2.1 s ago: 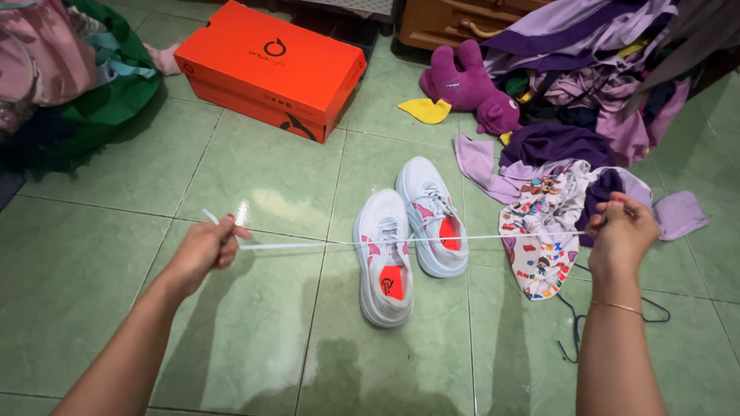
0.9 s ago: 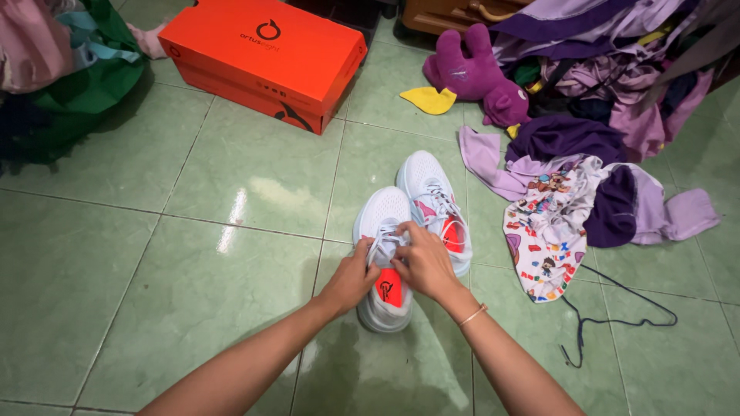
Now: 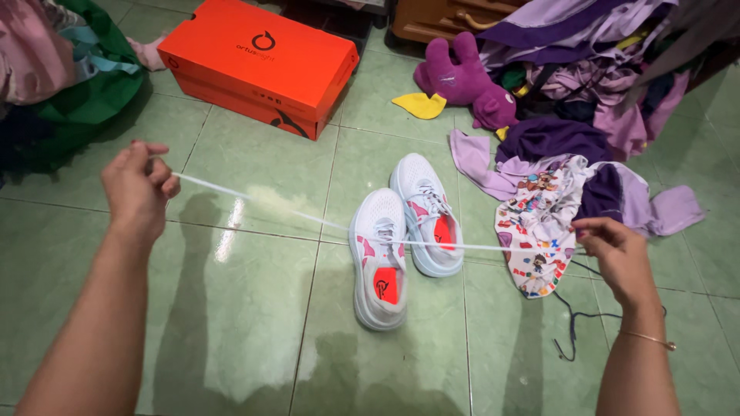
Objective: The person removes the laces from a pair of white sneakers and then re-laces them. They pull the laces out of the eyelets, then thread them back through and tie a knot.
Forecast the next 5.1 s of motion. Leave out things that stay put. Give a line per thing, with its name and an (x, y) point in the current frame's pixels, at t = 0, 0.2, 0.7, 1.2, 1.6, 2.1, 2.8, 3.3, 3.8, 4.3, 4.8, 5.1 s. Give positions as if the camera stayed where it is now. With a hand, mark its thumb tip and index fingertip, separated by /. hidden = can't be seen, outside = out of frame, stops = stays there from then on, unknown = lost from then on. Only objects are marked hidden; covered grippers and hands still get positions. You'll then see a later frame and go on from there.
white sneaker with orange insole: (379, 259) (379, 259) (379, 259) (386, 262) (384, 260) (383, 260) (390, 266) stops
white shoelace: (384, 239) (387, 240) (384, 239) (397, 246) (397, 243) (389, 239) (400, 249) stops
left hand: (145, 144)/(168, 155) (143, 166)/(170, 174) (230, 168)/(248, 173) (395, 260)/(389, 262) (394, 257)/(392, 260) (391, 258)/(386, 254) (404, 267)/(399, 265) (401, 268)/(400, 261) (400, 268)/(399, 261) (399, 264)/(398, 262) (401, 264)/(403, 260) (403, 266)/(399, 265)
right hand: (582, 238)/(573, 226) (587, 240)/(576, 229) (544, 152)/(548, 142) (410, 255)/(412, 245) (408, 251)/(411, 244) (399, 254)/(398, 243) (412, 255)/(423, 251) (413, 256)/(421, 260) (413, 255)/(429, 258) (406, 258)/(417, 261) (406, 272)/(418, 251) (411, 278)/(417, 249)

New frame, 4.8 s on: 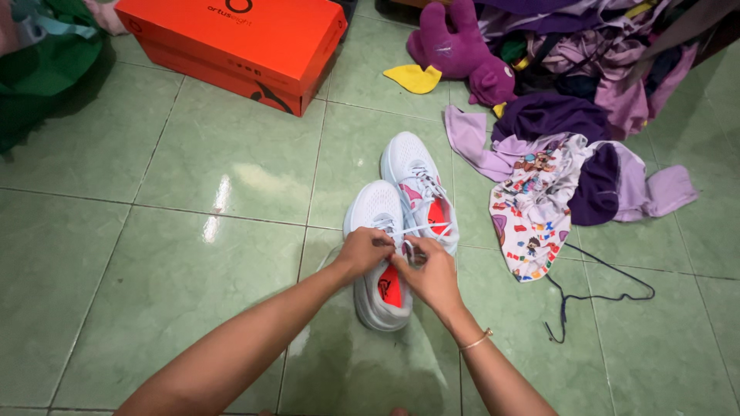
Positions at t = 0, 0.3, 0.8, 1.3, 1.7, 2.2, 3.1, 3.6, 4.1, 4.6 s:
left hand: (391, 250)/(392, 245) (392, 252)/(388, 250) (361, 238)/(371, 243) (362, 249)/(365, 248) (371, 251)/(372, 252) (377, 248)/(373, 248) (372, 252)/(373, 247) (372, 251)/(371, 256) (377, 249)/(375, 251) (377, 248)/(376, 250)
right hand: (395, 259)/(408, 237) (401, 266)/(407, 235) (399, 260)/(399, 249) (383, 260)/(385, 244) stops

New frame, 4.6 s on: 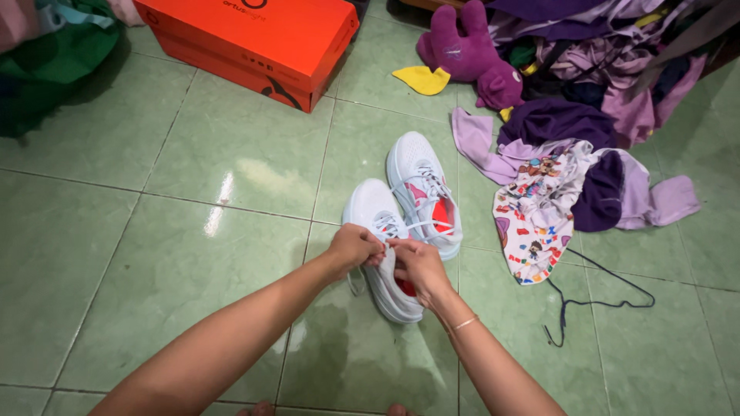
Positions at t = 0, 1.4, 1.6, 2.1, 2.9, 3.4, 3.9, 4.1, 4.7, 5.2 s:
white shoelace: (386, 230) (387, 232) (394, 240) (387, 237) (391, 229) (393, 228) (409, 234) (412, 244) (448, 187) (384, 238)
left hand: (380, 247)/(380, 249) (381, 252)/(378, 238) (385, 248)/(381, 239) (363, 227)/(367, 232) (390, 232)/(388, 227) (402, 315)/(404, 281) (399, 304)/(390, 272) (392, 303)/(386, 268) (421, 214)/(435, 205) (232, 230)/(248, 228)
right hand: (395, 249)/(384, 246) (395, 243)/(396, 239) (411, 234)/(412, 232) (414, 256)/(413, 242) (404, 228)/(400, 212) (411, 215)/(407, 211) (503, 134)/(500, 127) (508, 132)/(504, 129) (536, 122)/(533, 118) (604, 200)/(602, 198)

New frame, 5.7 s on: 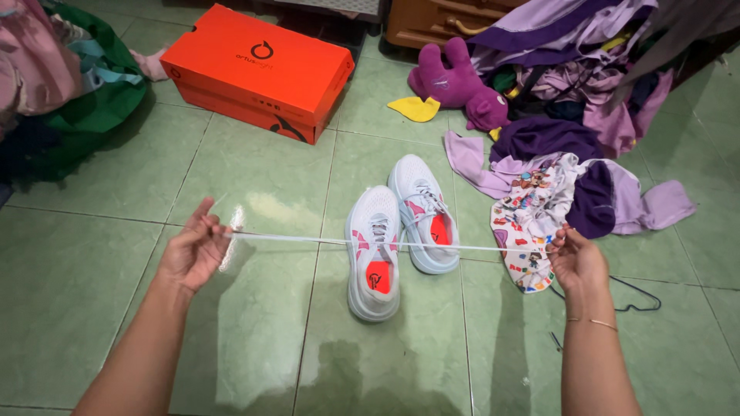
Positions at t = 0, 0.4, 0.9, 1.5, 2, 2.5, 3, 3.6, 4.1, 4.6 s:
left hand: (210, 229)/(218, 207) (287, 265)/(306, 252) (395, 255)/(387, 255) (391, 257)/(388, 253) (387, 256)/(383, 252) (389, 258)/(385, 256) (390, 259)/(386, 255) (388, 259)/(385, 252) (388, 250)/(387, 253) (356, 246)/(364, 231)
right hand: (569, 229)/(567, 228) (530, 226)/(527, 221) (408, 246)/(409, 237) (398, 243)/(401, 232) (396, 250)/(411, 244) (399, 247)/(401, 243) (398, 250)/(403, 258) (392, 253)/(395, 256) (404, 246)/(399, 244) (395, 255)/(389, 250)

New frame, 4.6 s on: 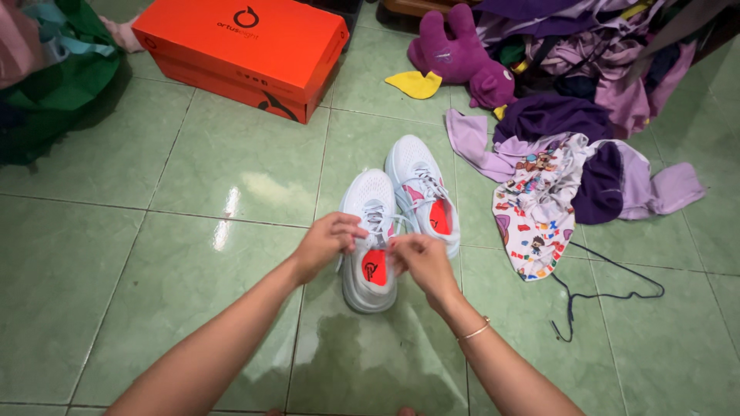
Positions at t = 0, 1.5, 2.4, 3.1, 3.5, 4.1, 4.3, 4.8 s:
left hand: (349, 239)/(357, 222) (360, 231)/(364, 224) (356, 239)/(353, 244) (368, 240)/(367, 235) (366, 239)/(365, 234) (378, 248)/(375, 230) (374, 253)/(373, 232) (366, 235)/(362, 232)
right hand: (391, 250)/(384, 243) (372, 246)/(363, 238) (372, 247)/(372, 236) (378, 245)/(373, 238) (377, 247)/(371, 242) (382, 246)/(381, 240) (396, 234)/(398, 228) (376, 245)/(378, 239)

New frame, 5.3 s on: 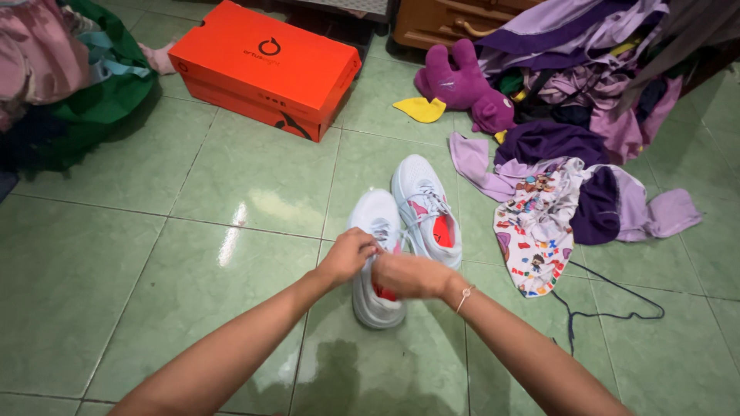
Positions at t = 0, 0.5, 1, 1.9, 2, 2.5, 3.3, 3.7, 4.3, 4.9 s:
white shoelace: (380, 240) (386, 237) (393, 242) (418, 252) (416, 252) (406, 255) (387, 242) (391, 259) (384, 252) (386, 248)
left hand: (372, 250)/(374, 247) (385, 252)/(384, 243) (414, 321)/(397, 307) (408, 320)/(395, 298) (407, 318)/(395, 296) (378, 264)/(374, 246) (378, 284)/(376, 283) (372, 265)/(364, 272) (369, 292)/(359, 289) (366, 270)/(366, 257)
right hand: (390, 281)/(380, 273) (392, 244)/(388, 236) (407, 220)/(405, 217) (469, 217)/(457, 202) (467, 223)/(453, 209) (474, 200)/(466, 197) (389, 259)/(387, 249) (430, 229)/(419, 222) (395, 281)/(406, 264) (401, 272)/(410, 266)

